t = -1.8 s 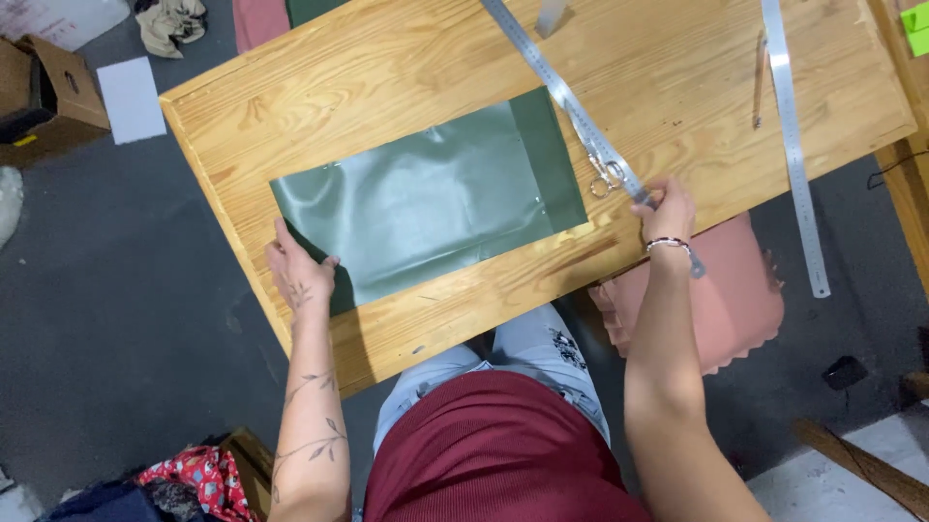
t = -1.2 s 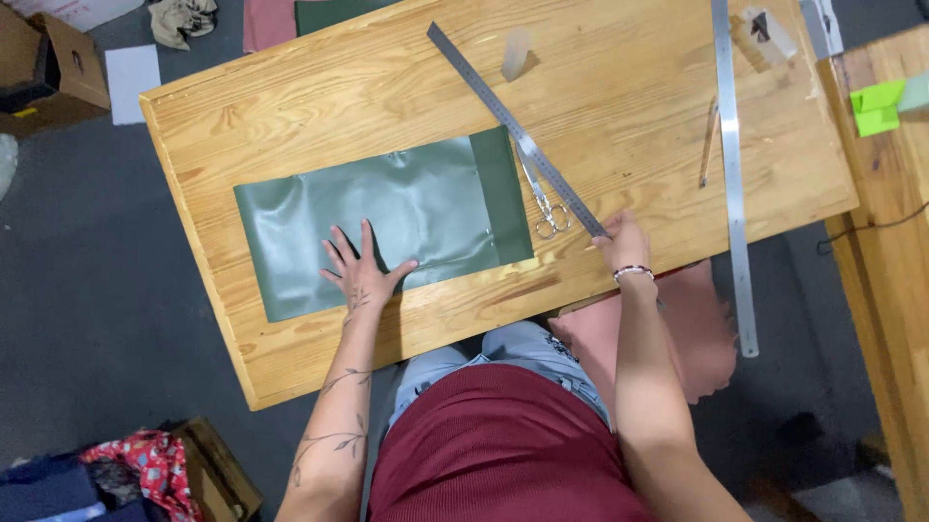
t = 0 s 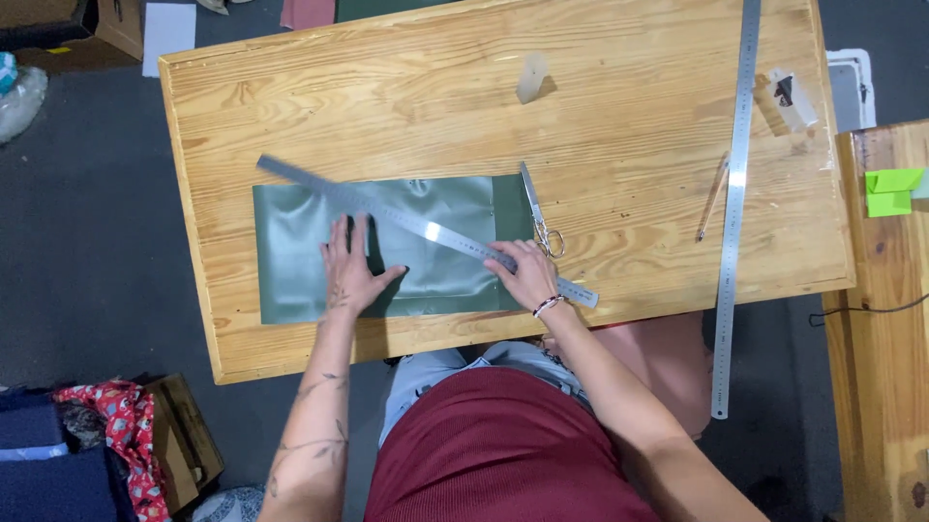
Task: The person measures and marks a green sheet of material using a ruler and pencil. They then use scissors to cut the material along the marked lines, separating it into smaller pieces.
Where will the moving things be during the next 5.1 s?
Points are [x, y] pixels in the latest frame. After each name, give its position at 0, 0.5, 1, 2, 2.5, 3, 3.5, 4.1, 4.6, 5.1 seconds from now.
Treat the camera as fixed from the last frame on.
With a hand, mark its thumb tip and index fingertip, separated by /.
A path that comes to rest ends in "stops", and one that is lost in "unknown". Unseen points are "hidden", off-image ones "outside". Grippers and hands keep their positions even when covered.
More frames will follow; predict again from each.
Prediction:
green sheet of material: [395, 248] [330, 228] [362, 209] [362, 218] [372, 257] stops
shorter steel ruler: [431, 231] [439, 191] [427, 203] [473, 224] [475, 223] [475, 220] [483, 220] stops
orange pencil with clear cap: [713, 197] [713, 197] [713, 197] [713, 197] [713, 197] [713, 197] [713, 197] [713, 197] [713, 197] [654, 184]
left hand: [403, 269]/[362, 214] [361, 260]/[293, 251] [356, 303]/[371, 218] [430, 261]/[366, 211] [444, 282]/[388, 251] [420, 257]/[391, 240] [441, 248]/[399, 216] [428, 249]/[399, 214] [426, 250]/[400, 213] [393, 227]/[362, 205]
right hand: [488, 265]/[490, 252] [482, 253]/[487, 232] [468, 256]/[477, 237] [534, 252]/[534, 234] [537, 239]/[539, 221] [604, 208]/[624, 197] [604, 183]/[603, 180] [554, 61]/[538, 44] [666, 166]/[688, 148] [656, 200]/[657, 189]

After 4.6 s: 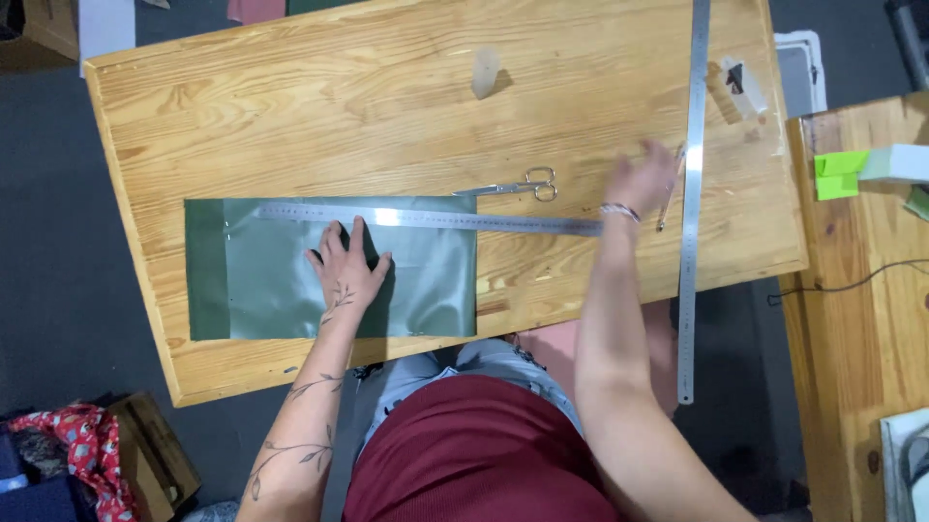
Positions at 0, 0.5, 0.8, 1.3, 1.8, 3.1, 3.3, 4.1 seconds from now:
shorter steel ruler: [441, 220] [441, 220] [441, 220] [429, 223] [418, 211] stops
orange pencil with clear cap: [671, 191] [611, 177] [498, 224] [518, 213] [511, 231] [514, 227] [514, 226] [514, 216]
metal scissors: [514, 188] [514, 188] [517, 186] [531, 162] stops
left hand: [387, 255]/[357, 217] [351, 233]/[316, 211] [351, 232]/[303, 206] [346, 225]/[280, 212] [334, 218]/[271, 207] stops
right hand: [623, 157]/[644, 139] [615, 192]/[616, 181] [499, 205]/[484, 195] [497, 208]/[498, 193] [493, 218]/[496, 201] stops

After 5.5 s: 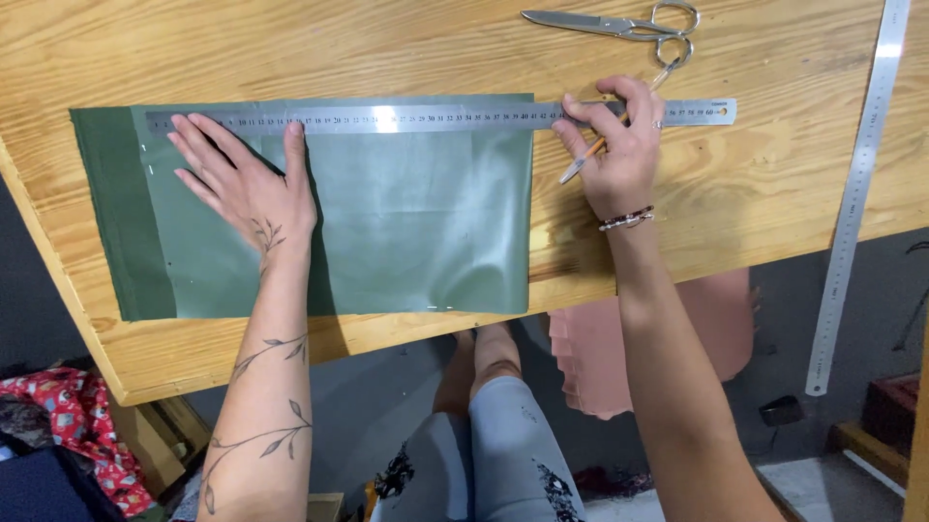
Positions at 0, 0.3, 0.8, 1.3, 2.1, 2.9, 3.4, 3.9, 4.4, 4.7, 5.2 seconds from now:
green sheet of material: [312, 209] [312, 209] [312, 209] [312, 209] [312, 209] [301, 180] [288, 162] stops
shorter steel ruler: [443, 117] [438, 120] [438, 120] [438, 120] [438, 120] [454, 100] [443, 141] [435, 227] [445, 223] stops
orange pencil with clear cap: [604, 139] [598, 142] [58, 46] [18, 72] [421, 148] [545, 138] [539, 205] [529, 251] [563, 245] [578, 238] [575, 236]
left hand: [292, 123]/[189, 117] [289, 125]/[187, 118] [274, 147]/[181, 134] [225, 156]/[170, 130] [286, 137]/[177, 135] [439, 236]/[356, 170] [351, 201]/[306, 175] [287, 257]/[224, 247] [302, 250]/[242, 250] [285, 251]/[234, 244] [277, 252]/[223, 239]
right hand: [557, 118]/[564, 108] [555, 116]/[569, 95] [38, 75]/[69, 76] [25, 103]/[45, 107] [405, 91]/[398, 75] [507, 117]/[498, 96] [506, 168]/[487, 148] [498, 229]/[479, 220] [520, 241]/[517, 195] [531, 225]/[541, 196] [535, 219]/[533, 200]

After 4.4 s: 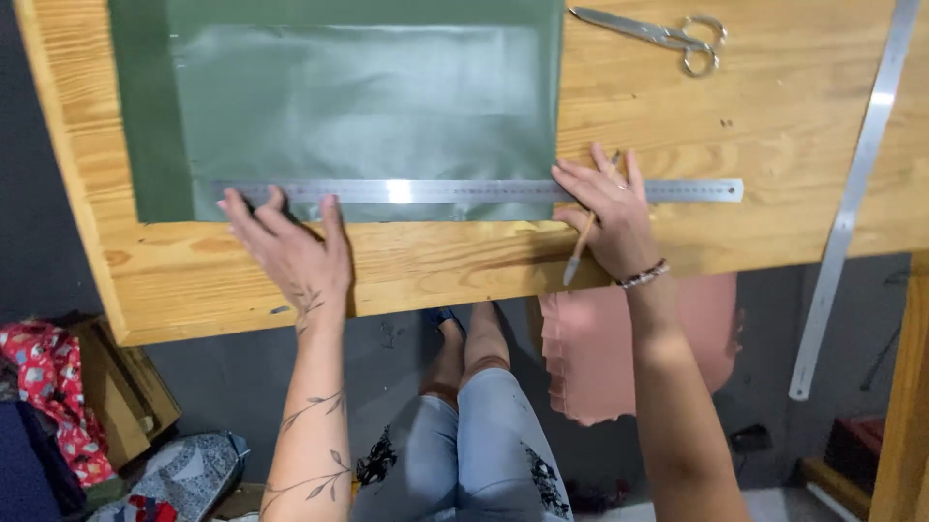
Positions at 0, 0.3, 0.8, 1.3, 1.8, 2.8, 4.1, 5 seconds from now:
shorter steel ruler: [479, 191] [478, 190] [475, 195] [474, 194] [474, 194] [473, 194] [453, 192] [453, 192]
orange pencil with clear cap: [591, 222] [604, 218] [602, 215] [602, 211] [603, 213] [603, 212] [298, 113] [125, 138]
left hand: [338, 202]/[281, 193] [323, 199]/[276, 184] [313, 201]/[265, 178] [319, 197]/[259, 178] [321, 195]/[261, 178] [319, 196]/[259, 179] [316, 200]/[250, 184] [301, 214]/[248, 200]
right hand: [549, 216]/[552, 171] [561, 202]/[573, 174] [566, 196]/[567, 178] [564, 192]/[563, 182] [565, 193]/[565, 185] [563, 193]/[565, 187] [258, 145]/[261, 133] [146, 189]/[146, 184]

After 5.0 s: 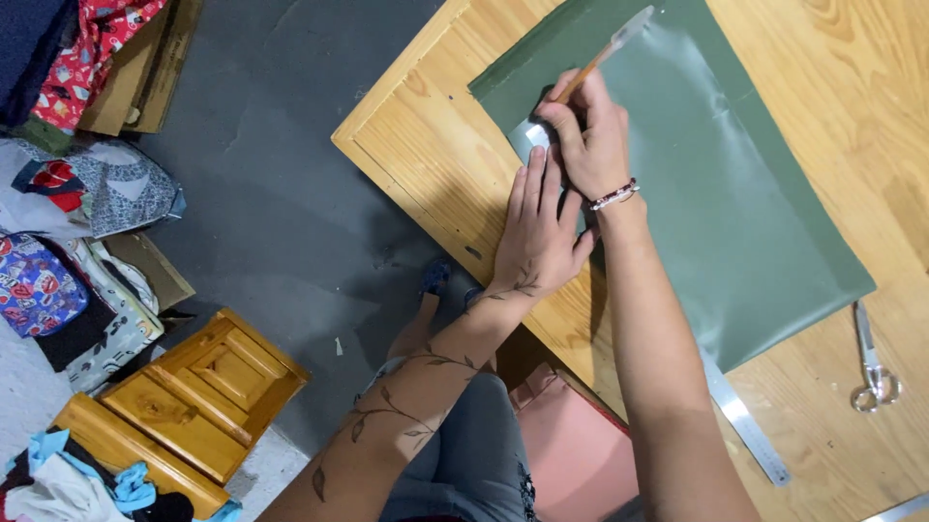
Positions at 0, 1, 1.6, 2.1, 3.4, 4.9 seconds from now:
green sheet of material: [675, 171] [675, 171] [683, 192] [607, 202] [636, 191] [636, 191]
shorter steel ruler: [660, 302] [675, 329] [735, 340] [701, 257] [760, 229] [759, 231]
orange pencil with clear cap: [595, 64] [721, 352] [786, 392] [747, 324] [774, 340] [773, 340]
left hand: [589, 225]/[578, 179] [617, 240]/[594, 169] [653, 285]/[655, 170] [539, 153]/[647, 161] [771, 220]/[790, 114] [766, 220]/[788, 114]
right hand: [547, 101]/[553, 100] [685, 370]/[720, 353] [768, 394]/[770, 381] [731, 317]/[733, 308] [778, 313]/[798, 309] [783, 314]/[793, 310]

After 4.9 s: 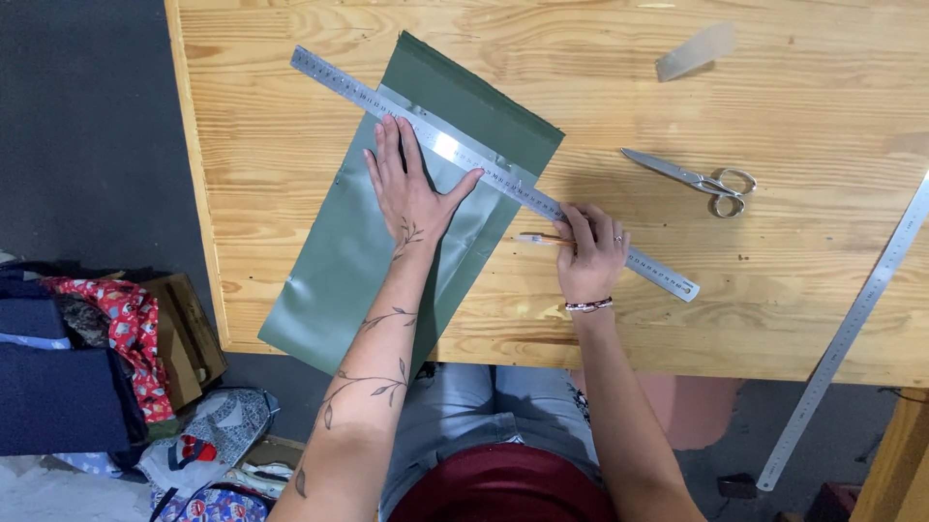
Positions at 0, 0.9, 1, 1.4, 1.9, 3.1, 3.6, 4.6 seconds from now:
shorter steel ruler: [495, 174] [494, 174] [494, 174] [494, 174] [494, 174] [494, 174] [494, 177] [573, 130]
orange pencil with clear cap: [566, 241] [613, 247] [611, 223] [597, 196] [583, 200] [463, 93] [569, 238] [622, 183]
left hand: [482, 171]/[402, 118] [481, 171]/[401, 119] [481, 171]/[400, 119] [481, 172]/[400, 120] [481, 170]/[400, 118] [482, 185]/[399, 122] [475, 174]/[404, 124] [478, 247]/[419, 155]
right hand: [554, 218]/[562, 207] [605, 228]/[590, 193] [603, 212]/[581, 177] [564, 186]/[573, 188] [555, 184]/[558, 189] [423, 79]/[423, 80] [546, 221]/[555, 208] [609, 185]/[622, 176]

